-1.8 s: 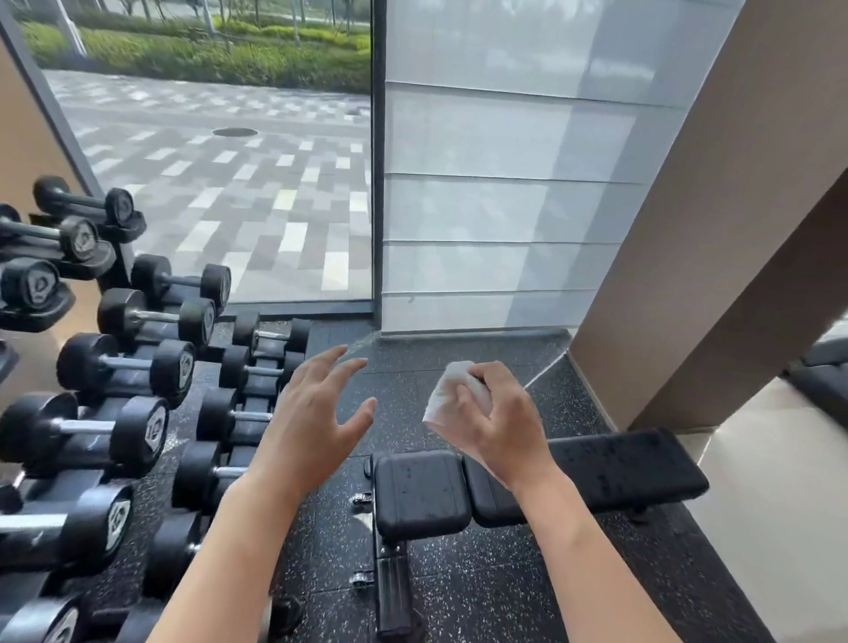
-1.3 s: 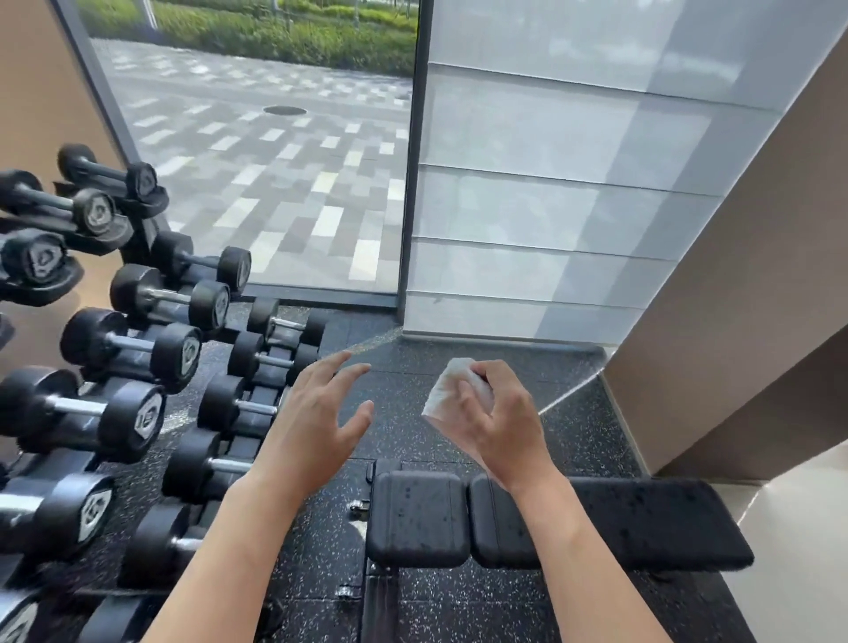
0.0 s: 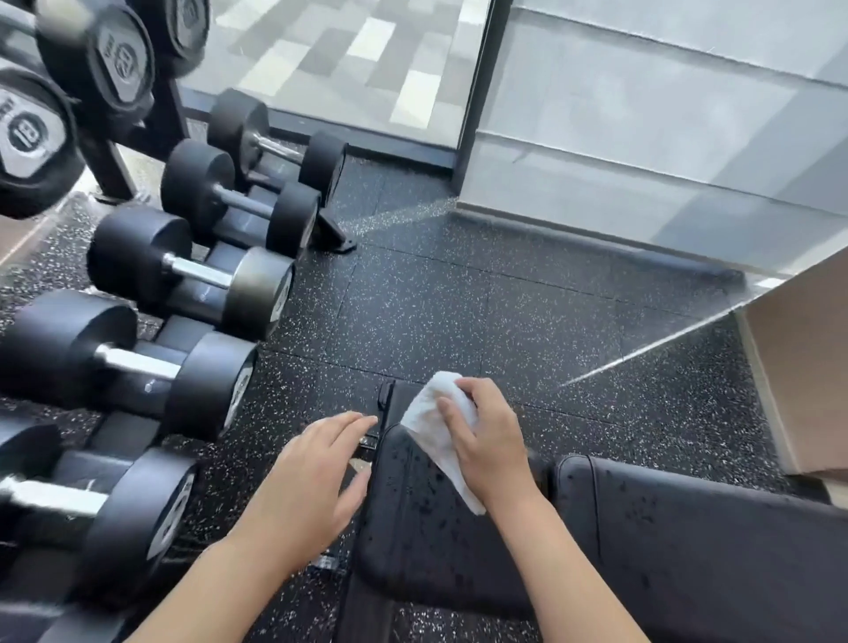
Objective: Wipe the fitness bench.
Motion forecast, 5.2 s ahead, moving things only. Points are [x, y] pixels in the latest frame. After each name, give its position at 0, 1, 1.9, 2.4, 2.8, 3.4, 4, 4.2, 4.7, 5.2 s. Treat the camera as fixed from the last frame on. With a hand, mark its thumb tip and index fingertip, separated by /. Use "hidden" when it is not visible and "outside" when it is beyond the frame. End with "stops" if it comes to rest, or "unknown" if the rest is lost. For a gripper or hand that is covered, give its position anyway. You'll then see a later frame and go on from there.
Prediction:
white cleaning cloth: [439, 427] [383, 549] [393, 531] [398, 461] [399, 566] [378, 434] [409, 451] [412, 440] [411, 448] [477, 444]
left hand: [368, 468]/[373, 418] [341, 586]/[338, 585] [371, 588]/[355, 581] [371, 587]/[357, 578] [359, 595]/[350, 535] [334, 572]/[330, 532] [356, 520]/[366, 497] [385, 483]/[383, 457] [390, 489]/[381, 457] [389, 488]/[382, 456]
right hand: [443, 399]/[450, 392] [369, 554]/[379, 553] [383, 520]/[401, 530] [392, 449]/[405, 456] [390, 566]/[406, 580] [369, 417]/[382, 419] [408, 436]/[424, 436] [408, 425]/[422, 426] [402, 445]/[419, 443] [478, 429]/[488, 437]

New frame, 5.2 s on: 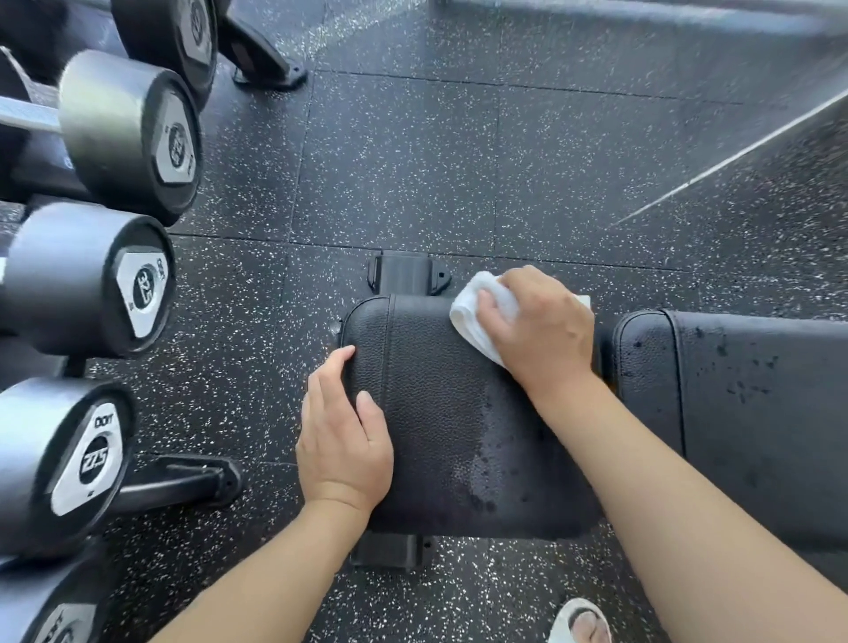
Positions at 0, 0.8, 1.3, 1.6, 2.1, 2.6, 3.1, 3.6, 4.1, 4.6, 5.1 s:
white cleaning cloth: [490, 314] [442, 315] [542, 332] [500, 412] [480, 425] [432, 366] [547, 418] [554, 466] [538, 286] [546, 442] [531, 293]
left hand: [362, 394]/[347, 349] [363, 395]/[346, 350] [363, 395]/[346, 349] [362, 394]/[346, 350] [362, 394]/[347, 347] [360, 396]/[347, 351] [369, 424]/[371, 366] [442, 355]/[440, 304] stops
right hand: [490, 292]/[508, 302] [445, 298]/[465, 304] [545, 310]/[562, 321] [490, 403]/[514, 417] [478, 412]/[494, 424] [424, 354]/[447, 361] [543, 402]/[562, 403] [548, 456]/[564, 458] [541, 258]/[559, 265] [548, 431]/[560, 450] [541, 271]/[557, 282]

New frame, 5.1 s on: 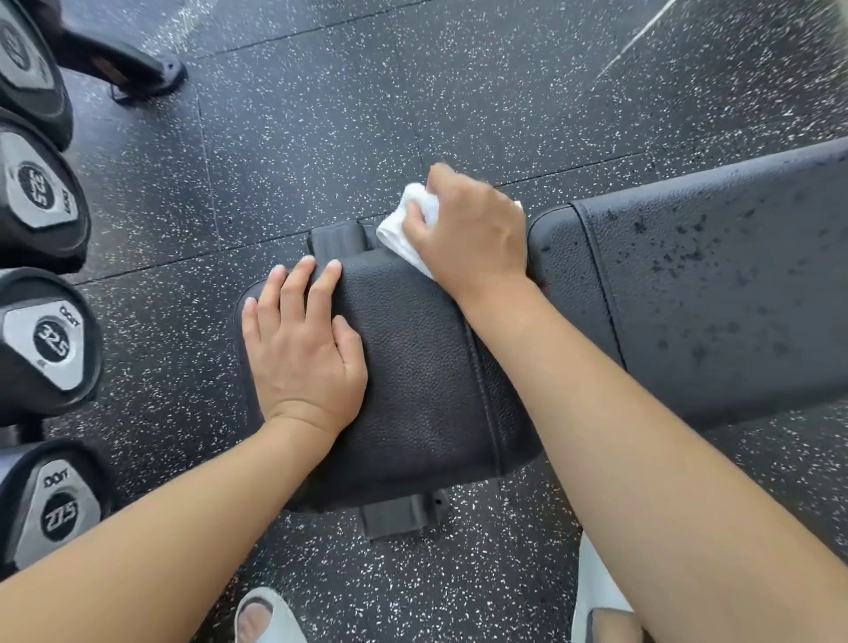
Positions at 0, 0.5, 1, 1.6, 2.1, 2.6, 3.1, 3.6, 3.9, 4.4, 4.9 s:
white cleaning cloth: [416, 227] [389, 380] [307, 450] [522, 447] [505, 339] [470, 186] [576, 376] [527, 220] [541, 257] [564, 342] [600, 387]
left hand: [338, 321]/[326, 267] [310, 347]/[325, 292] [232, 434]/[243, 378] [405, 343]/[406, 288] [436, 311]/[425, 253] [437, 314]/[427, 253] [436, 312]/[424, 250] [436, 312]/[424, 250] [437, 309]/[427, 252] [439, 309]/[427, 249] [457, 324]/[438, 272]
right hand: [419, 199]/[440, 206] [381, 372]/[403, 384] [297, 455]/[320, 466] [514, 436]/[535, 438] [480, 345]/[499, 342] [472, 149]/[487, 150] [556, 382]/[577, 386] [502, 217]/[532, 214] [520, 253]/[549, 255] [550, 350]/[572, 328] [582, 379]/[619, 390]

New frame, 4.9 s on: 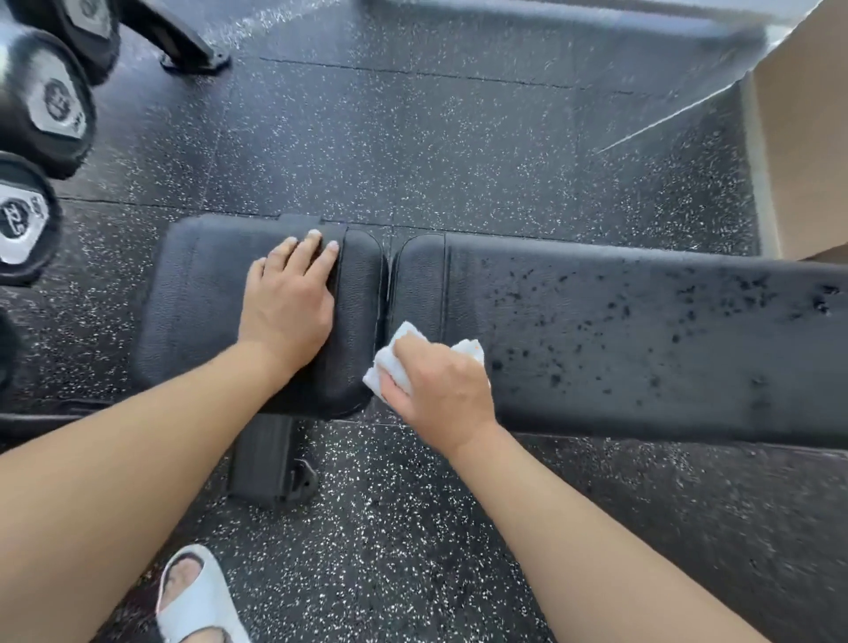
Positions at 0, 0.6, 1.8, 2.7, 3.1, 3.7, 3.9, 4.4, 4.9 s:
white cleaning cloth: [404, 361] [489, 295] [442, 259] [570, 305] [418, 279] [479, 356] [432, 343] [551, 366] [442, 364]
left hand: [322, 288]/[327, 250] [387, 313]/[379, 282] [381, 313]/[372, 281] [383, 313]/[375, 280] [379, 302]/[368, 287] [382, 312]/[376, 280] stops
right hand: [393, 350]/[419, 367] [482, 273]/[503, 275] [433, 255]/[450, 260] [562, 296]/[579, 308] [398, 281]/[414, 287] [462, 350]/[481, 363] [415, 342]/[428, 351] [543, 363]/[552, 372] [425, 370]/[438, 376]

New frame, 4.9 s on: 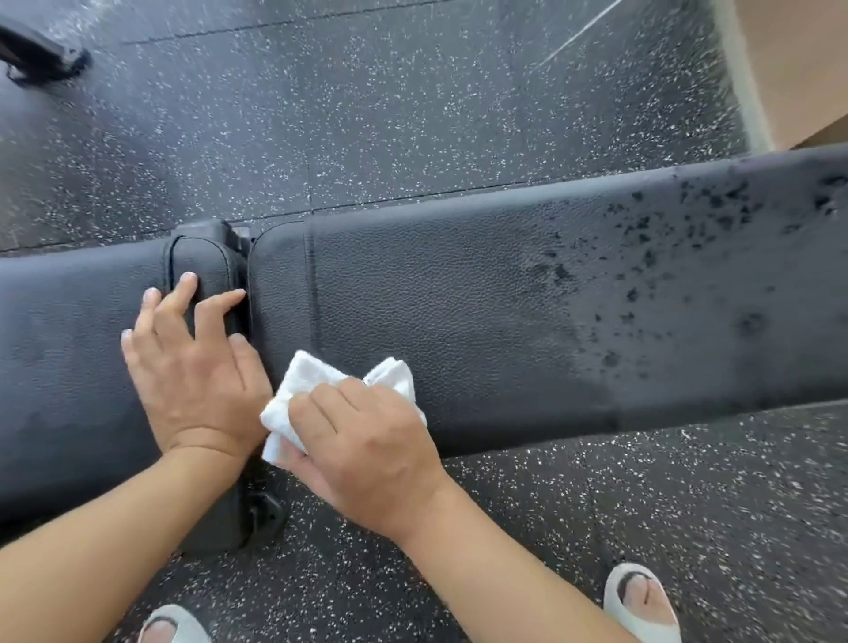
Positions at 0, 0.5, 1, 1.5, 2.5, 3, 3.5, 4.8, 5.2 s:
white cleaning cloth: [318, 399] [483, 350] [281, 305] [534, 412] [469, 219] [455, 179] [471, 228] [515, 228] [445, 190]
left hand: [232, 341]/[222, 299] [233, 341]/[224, 297] [235, 337]/[228, 303] [392, 274]/[375, 226] [403, 271]/[382, 223] [406, 271]/[384, 220] [406, 268]/[386, 220] [405, 267]/[385, 218] [406, 270]/[379, 224]
right hand: [291, 415]/[317, 415] [466, 347]/[486, 345] [262, 315]/[287, 308] [516, 414]/[539, 426] [445, 222]/[469, 228] [438, 170]/[467, 171] [451, 231]/[476, 233] [502, 216]/[529, 216] [432, 183]/[454, 183]

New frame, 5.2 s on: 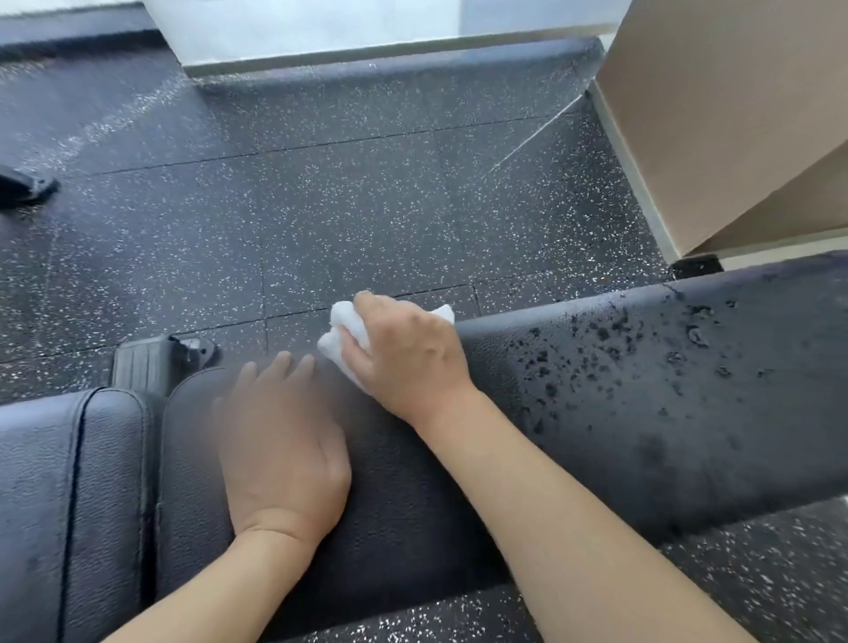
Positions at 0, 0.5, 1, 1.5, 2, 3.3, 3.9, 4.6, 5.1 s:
white cleaning cloth: [358, 335] [336, 321] [496, 333] [429, 378] [177, 463] [491, 372] [531, 502] [540, 447] [426, 322]
left hand: [322, 415]/[298, 367] [321, 416]/[296, 370] [321, 414]/[297, 365] [322, 414]/[302, 365] [123, 526]/[148, 454] [407, 394]/[393, 340] [404, 394]/[392, 338] [406, 394]/[392, 339] [401, 397]/[380, 340]
right hand: [346, 330]/[367, 329] [318, 326]/[336, 320] [481, 325]/[503, 336] [416, 372]/[439, 371] [156, 476]/[179, 475] [482, 365]/[506, 371] [520, 497]/[553, 518] [530, 444]/[555, 454] [412, 326]/[434, 322]

